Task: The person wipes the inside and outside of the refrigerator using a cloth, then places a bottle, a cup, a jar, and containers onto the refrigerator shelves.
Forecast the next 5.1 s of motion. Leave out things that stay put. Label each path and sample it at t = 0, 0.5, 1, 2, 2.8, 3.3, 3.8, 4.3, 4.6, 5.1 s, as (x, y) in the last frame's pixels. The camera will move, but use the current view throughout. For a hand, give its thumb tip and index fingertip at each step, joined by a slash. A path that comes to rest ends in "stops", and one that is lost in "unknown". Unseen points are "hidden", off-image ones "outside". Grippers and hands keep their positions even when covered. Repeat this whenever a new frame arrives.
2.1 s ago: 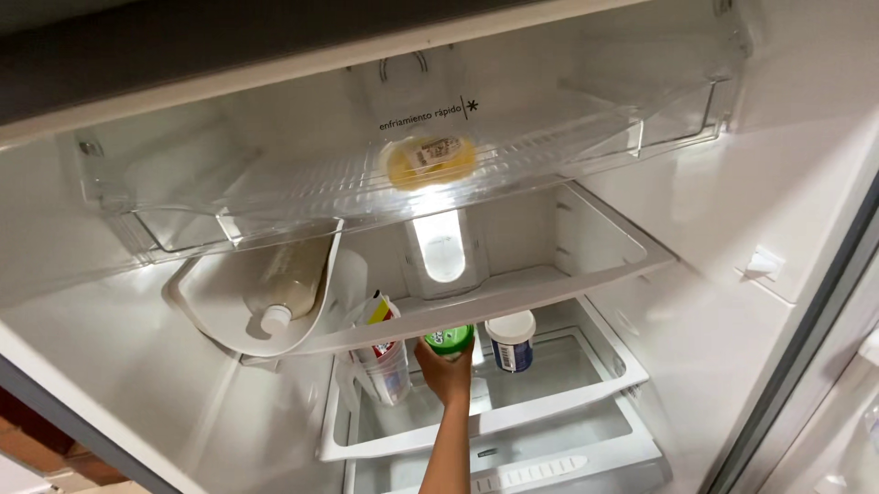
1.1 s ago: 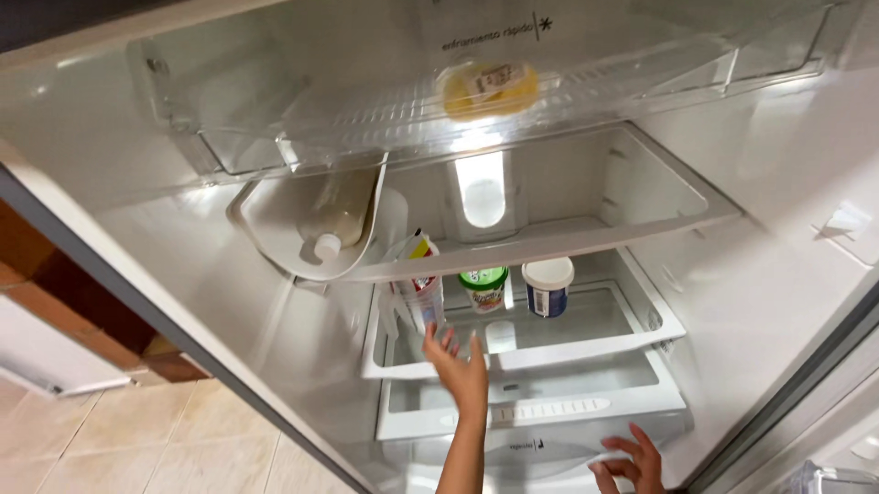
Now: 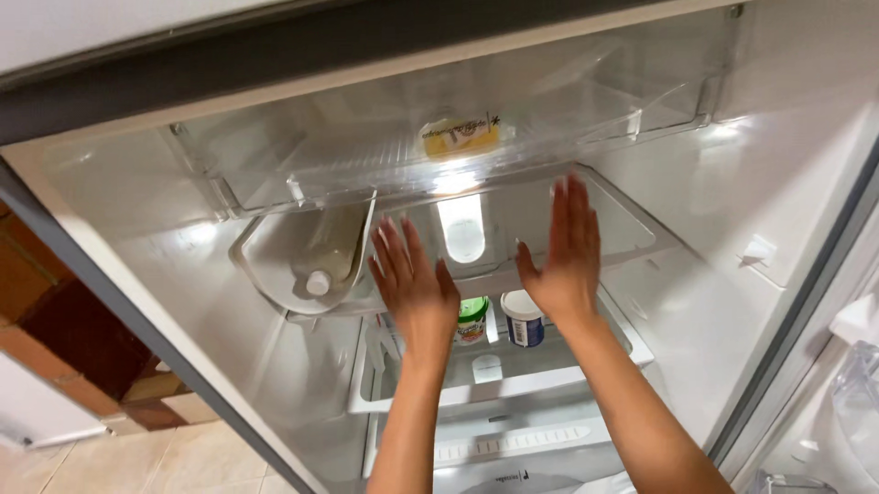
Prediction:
left hand: (440, 260)/(405, 220) outside/(370, 490) outside unknown
right hand: (518, 243)/(554, 185) (458, 431)/(469, 384) outside/(413, 484) unknown

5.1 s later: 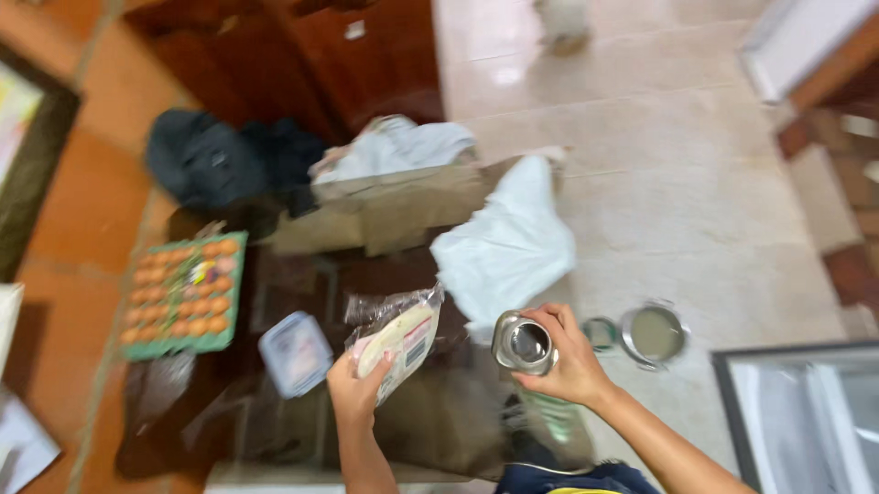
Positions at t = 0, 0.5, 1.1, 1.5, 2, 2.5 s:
plastic pack of arepas: (398, 340) (676, 355) outside outside outside outside
open glass jar with dark contents: (523, 343) (769, 433) outside outside outside outside
left hand: (391, 354)/(380, 338) (667, 369)/(655, 340) outside outside outside outside
right hand: (513, 374)/(525, 314) (783, 472)/(848, 425) outside outside outside outside

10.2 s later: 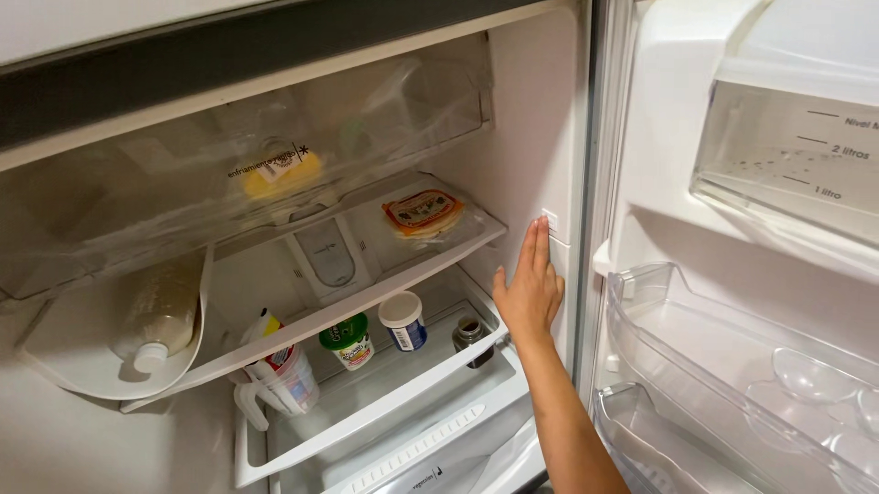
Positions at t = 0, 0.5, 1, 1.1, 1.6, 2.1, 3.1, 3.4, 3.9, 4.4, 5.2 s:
right hand: (501, 275)/(533, 224) (496, 294)/(503, 259) (413, 401)/(404, 391) (397, 415)/(385, 401) outside outside unknown

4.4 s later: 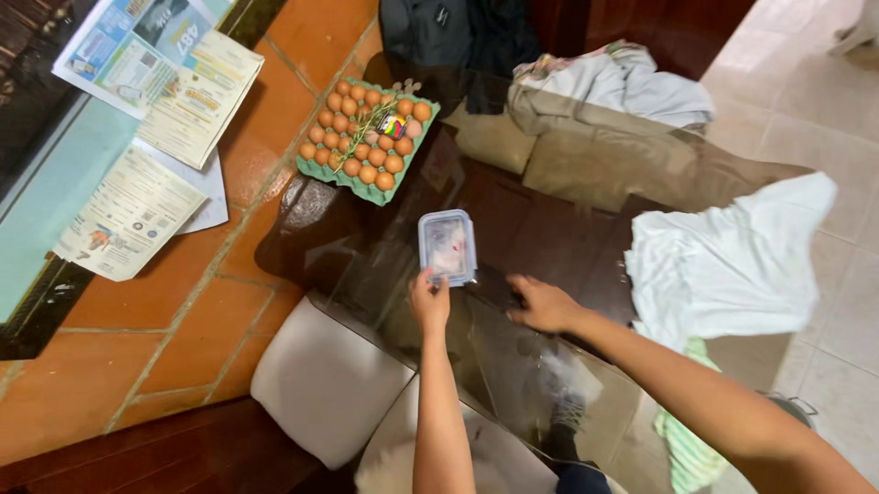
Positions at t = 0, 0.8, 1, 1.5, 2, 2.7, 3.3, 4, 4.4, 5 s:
clear food container with blue-rimmed lid: (446, 247) (476, 266) (518, 282) (733, 381) outside outside outside outside outside outside
left hand: (446, 280)/(433, 271) (457, 272)/(449, 274) (494, 288)/(492, 285) (712, 373)/(679, 346) outside outside outside outside outside outside
right hand: (510, 314)/(508, 280) (492, 280)/(504, 272) (537, 301)/(549, 295) (747, 425)/(752, 411) outside outside outside outside outside outside

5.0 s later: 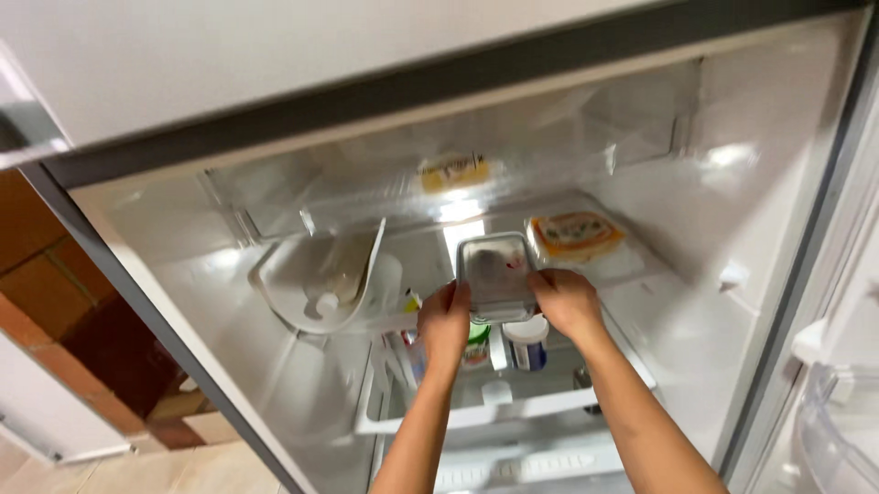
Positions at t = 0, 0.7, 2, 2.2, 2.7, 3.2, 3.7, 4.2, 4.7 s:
clear food container with blue-rimmed lid: (496, 276) (489, 242) (480, 249) (480, 249) hidden hidden hidden hidden hidden
left hand: (467, 288)/(470, 298) (462, 245)/(466, 256) (458, 386)/(457, 372) (441, 444)/(446, 435) outside outside outside outside outside
right hand: (522, 273)/(529, 295) (509, 234)/(519, 252) (527, 361)/(520, 354) (519, 396)/(511, 393) outside outside outside outside outside

